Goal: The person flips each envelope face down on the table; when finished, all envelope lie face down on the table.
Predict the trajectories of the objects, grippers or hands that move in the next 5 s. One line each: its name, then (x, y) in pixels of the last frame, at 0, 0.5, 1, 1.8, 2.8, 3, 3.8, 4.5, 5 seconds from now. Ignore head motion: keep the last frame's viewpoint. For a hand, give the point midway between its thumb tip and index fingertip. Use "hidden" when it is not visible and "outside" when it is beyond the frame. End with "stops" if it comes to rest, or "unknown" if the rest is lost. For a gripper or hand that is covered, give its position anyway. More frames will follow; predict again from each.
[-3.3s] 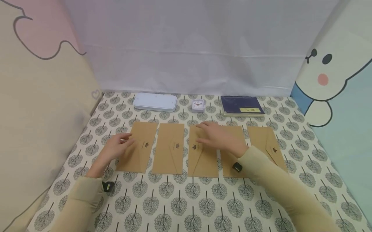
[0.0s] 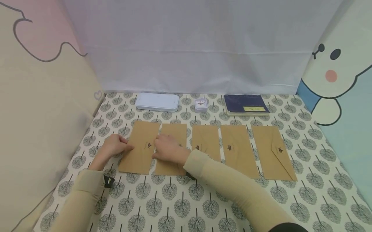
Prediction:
brown paper envelope: (140, 146) (140, 145) (140, 144) (143, 143) (144, 139) (143, 139) (139, 142) (140, 145) (139, 146)
left hand: (129, 146) (126, 142) (128, 138) (136, 138) (144, 137) (144, 138) (135, 142) (130, 146) (130, 147)
right hand: (155, 154) (154, 153) (147, 152) (142, 148) (137, 140) (137, 140) (145, 141) (148, 153) (151, 157)

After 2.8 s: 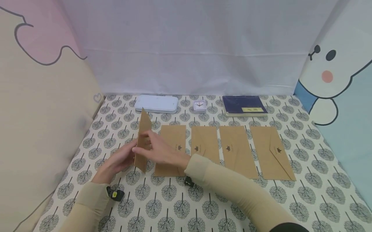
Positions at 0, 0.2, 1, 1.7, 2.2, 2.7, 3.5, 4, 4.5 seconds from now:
brown paper envelope: (143, 140) (142, 140) (138, 143) (139, 146) (139, 148) stops
left hand: (143, 138) (143, 139) (134, 143) (130, 147) (130, 149) (130, 150) (132, 147) (146, 143) (151, 144)
right hand: (137, 141) (136, 141) (144, 142) (148, 154) (151, 158) (151, 159) (153, 155) (164, 146) (179, 144)

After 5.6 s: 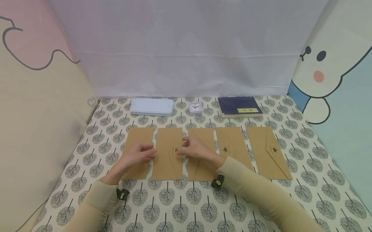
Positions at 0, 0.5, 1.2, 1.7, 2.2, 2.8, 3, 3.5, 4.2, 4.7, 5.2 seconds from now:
brown paper envelope: (169, 153) (168, 152) (168, 151) (169, 151) (166, 149) (165, 146) (164, 142) (163, 141) (167, 145) (168, 150) (168, 151)
left hand: (153, 148) (154, 149) (161, 148) (167, 148) (167, 146) (165, 138) (163, 136) (160, 136) (153, 143) (154, 152) (155, 161)
right hand: (178, 145) (179, 143) (181, 141) (174, 145) (168, 146) (164, 145) (163, 143) (164, 143) (174, 146) (176, 148) (176, 149)

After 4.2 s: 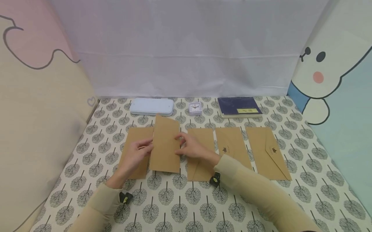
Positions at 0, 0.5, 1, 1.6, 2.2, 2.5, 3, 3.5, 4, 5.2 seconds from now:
brown paper envelope: (166, 144) (167, 150) stops
left hand: (153, 143) (154, 151) (155, 161) (156, 162) (157, 163) (170, 159) (184, 155) (186, 156) (189, 155) (197, 153)
right hand: (174, 145) (175, 148) (176, 149) (176, 150) (177, 149) (182, 150) (199, 149) (208, 150) (208, 150) (212, 140)

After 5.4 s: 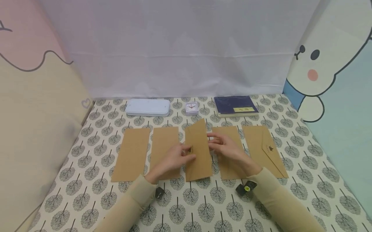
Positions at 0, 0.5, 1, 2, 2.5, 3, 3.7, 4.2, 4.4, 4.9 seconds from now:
left hand: (194, 151) (196, 147) (196, 142) (188, 140) (184, 144) (184, 154) (185, 156) (186, 156) (188, 154) (202, 151)
right hand: (206, 140) (199, 144) (194, 146) (197, 147) (203, 148) (204, 151) (205, 157) (204, 154) (206, 149) (228, 145)

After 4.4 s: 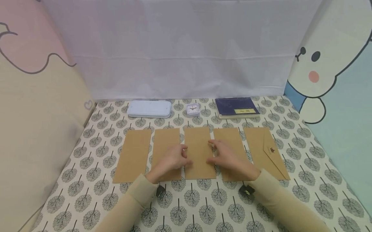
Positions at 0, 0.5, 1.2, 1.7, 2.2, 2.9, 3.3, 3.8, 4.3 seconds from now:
brown paper envelope: (231, 153) (231, 153) (231, 153) (231, 153) (231, 153) (233, 153) (233, 151) (232, 150) (228, 146)
left hand: (189, 155) (203, 152) (220, 161) (221, 165) (220, 165) (221, 162) (225, 157) (229, 148) (228, 140)
right hand: (207, 151) (229, 146) (238, 149) (238, 148) (239, 149) (241, 149) (244, 144) (232, 149) (228, 148)

